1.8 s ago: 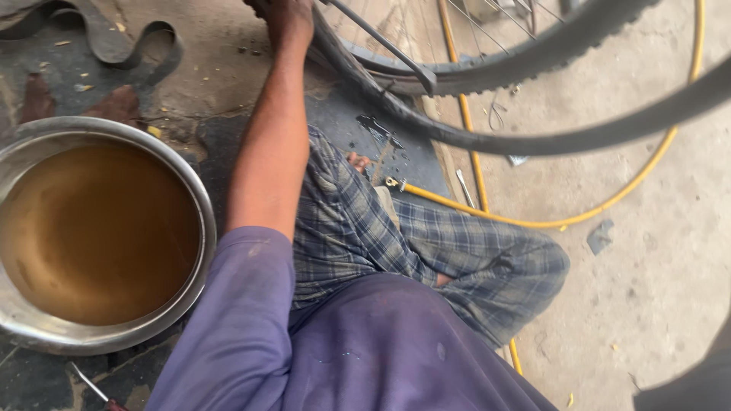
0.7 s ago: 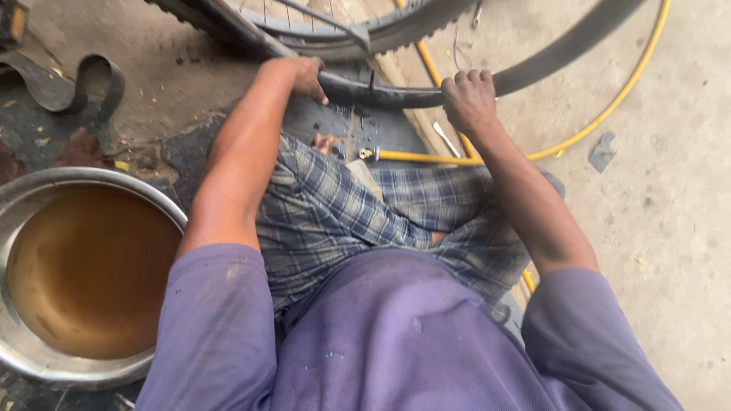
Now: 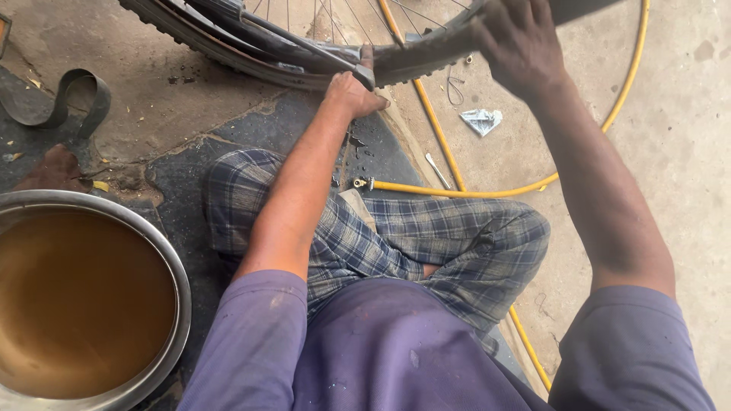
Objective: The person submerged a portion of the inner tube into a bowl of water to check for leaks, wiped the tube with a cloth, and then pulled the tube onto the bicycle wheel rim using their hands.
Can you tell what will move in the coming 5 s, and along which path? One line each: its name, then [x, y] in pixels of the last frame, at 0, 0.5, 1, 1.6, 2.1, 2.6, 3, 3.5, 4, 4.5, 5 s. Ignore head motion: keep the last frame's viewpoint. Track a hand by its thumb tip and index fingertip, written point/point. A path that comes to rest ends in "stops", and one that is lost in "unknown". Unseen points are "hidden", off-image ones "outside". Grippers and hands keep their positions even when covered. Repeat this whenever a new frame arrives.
black rubber inner tube: [434, 48] [497, 94] [508, 33] [517, 49] [505, 40] [498, 53] [508, 42] [503, 52] [510, 61] [419, 80] [526, 64]
left hand: [386, 103]/[361, 40] [386, 86]/[358, 54] [387, 112]/[355, 63] [377, 109]/[366, 73] [379, 92]/[372, 84] [381, 101]/[381, 70] [396, 74]/[375, 80] [407, 102]/[410, 88] [403, 103]/[411, 93] [406, 96]/[406, 82] [408, 103]/[420, 68]
right hand: [492, 40]/[486, 31] [442, 141]/[448, 104] [433, 83]/[419, 44] [428, 69]/[424, 59] [431, 87]/[445, 62] [447, 84]/[453, 69] [451, 68]/[454, 50] [448, 83]/[446, 67] [451, 101]/[451, 71] [438, 73]/[445, 74] [480, 66]/[495, 54]

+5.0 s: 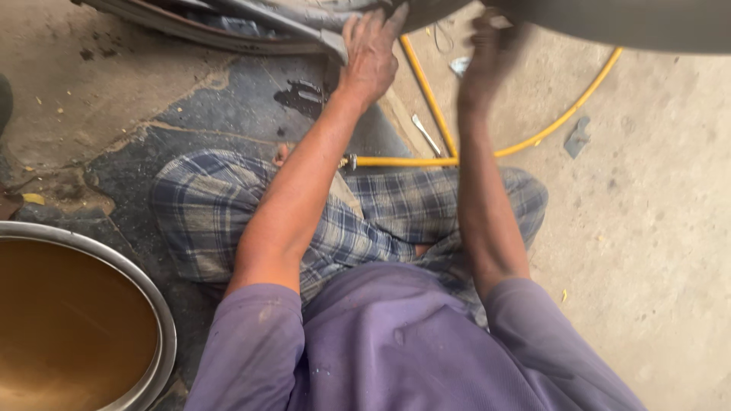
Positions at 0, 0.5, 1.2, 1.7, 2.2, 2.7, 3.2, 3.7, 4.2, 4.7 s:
black rubber inner tube: [537, 11] outside outside outside outside outside outside outside outside outside
left hand: [385, 53]/[401, 6] [397, 57]/[402, 0] [388, 54]/[399, 28] [389, 56]/[396, 4] [301, 8]/[309, 2] outside outside [112, 29]/[111, 34] [389, 20]/[389, 45] outside

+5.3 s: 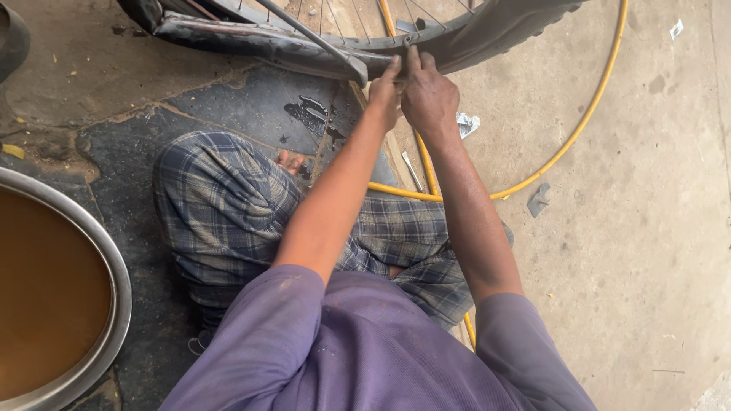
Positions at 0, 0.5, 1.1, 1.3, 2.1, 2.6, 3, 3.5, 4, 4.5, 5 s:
black rubber inner tube: [485, 26] [498, 27] [502, 9] [519, 4] [520, 2] [518, 3] [524, 2] [523, 4] [511, 6] [514, 4] outside
left hand: [398, 61]/[408, 73] [388, 57]/[392, 52] [384, 59]/[381, 56] [385, 49]/[381, 41] [392, 55]/[388, 46] [386, 58]/[385, 54] [388, 58]/[389, 55] stops
right hand: [411, 83]/[417, 47] [414, 84]/[420, 54] [406, 84]/[409, 56] [406, 84]/[411, 58] [404, 77]/[409, 58] [403, 83]/[409, 62] [406, 83]/[413, 59] [405, 84]/[414, 59] [402, 85]/[408, 76] stops

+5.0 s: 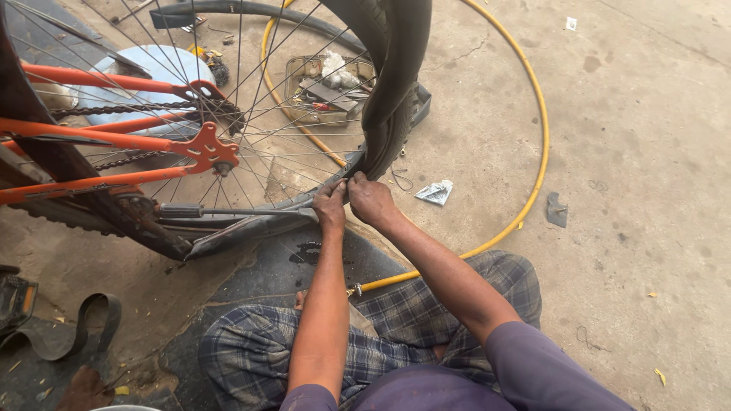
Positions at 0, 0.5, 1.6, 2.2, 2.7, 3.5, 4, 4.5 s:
black rubber inner tube: [386, 100] [386, 103] [383, 95] [383, 150] [374, 143] [384, 137] stops
left hand: [342, 184]/[344, 180] [344, 185]/[346, 181] [355, 198]/[345, 182] [355, 204]/[353, 189] [353, 204]/[347, 189] [332, 191]/[345, 181] [339, 187]/[352, 181] [337, 181]/[352, 181]
right hand: [354, 194]/[356, 189] [355, 193]/[357, 189] [361, 191]/[364, 184] [362, 198]/[359, 192] [371, 178]/[363, 168] [363, 192]/[364, 182] [366, 196]/[365, 185] [357, 192]/[358, 184]

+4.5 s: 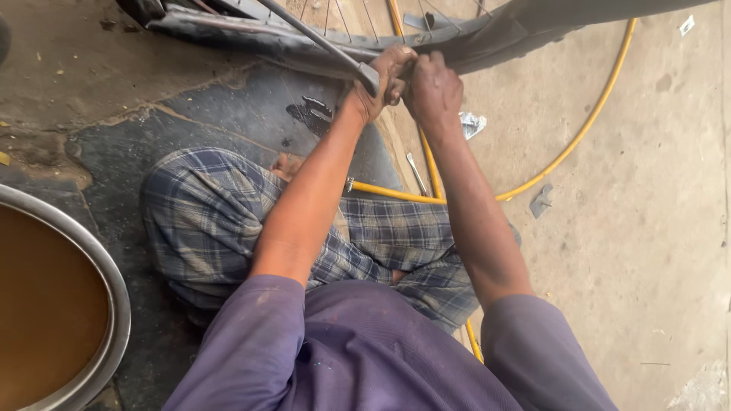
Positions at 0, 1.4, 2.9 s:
left hand: [406, 46]/[416, 58] [416, 68]/[412, 74] [411, 60]/[405, 67]
right hand: [411, 76]/[420, 67] [410, 99]/[410, 78] [398, 86]/[412, 63]

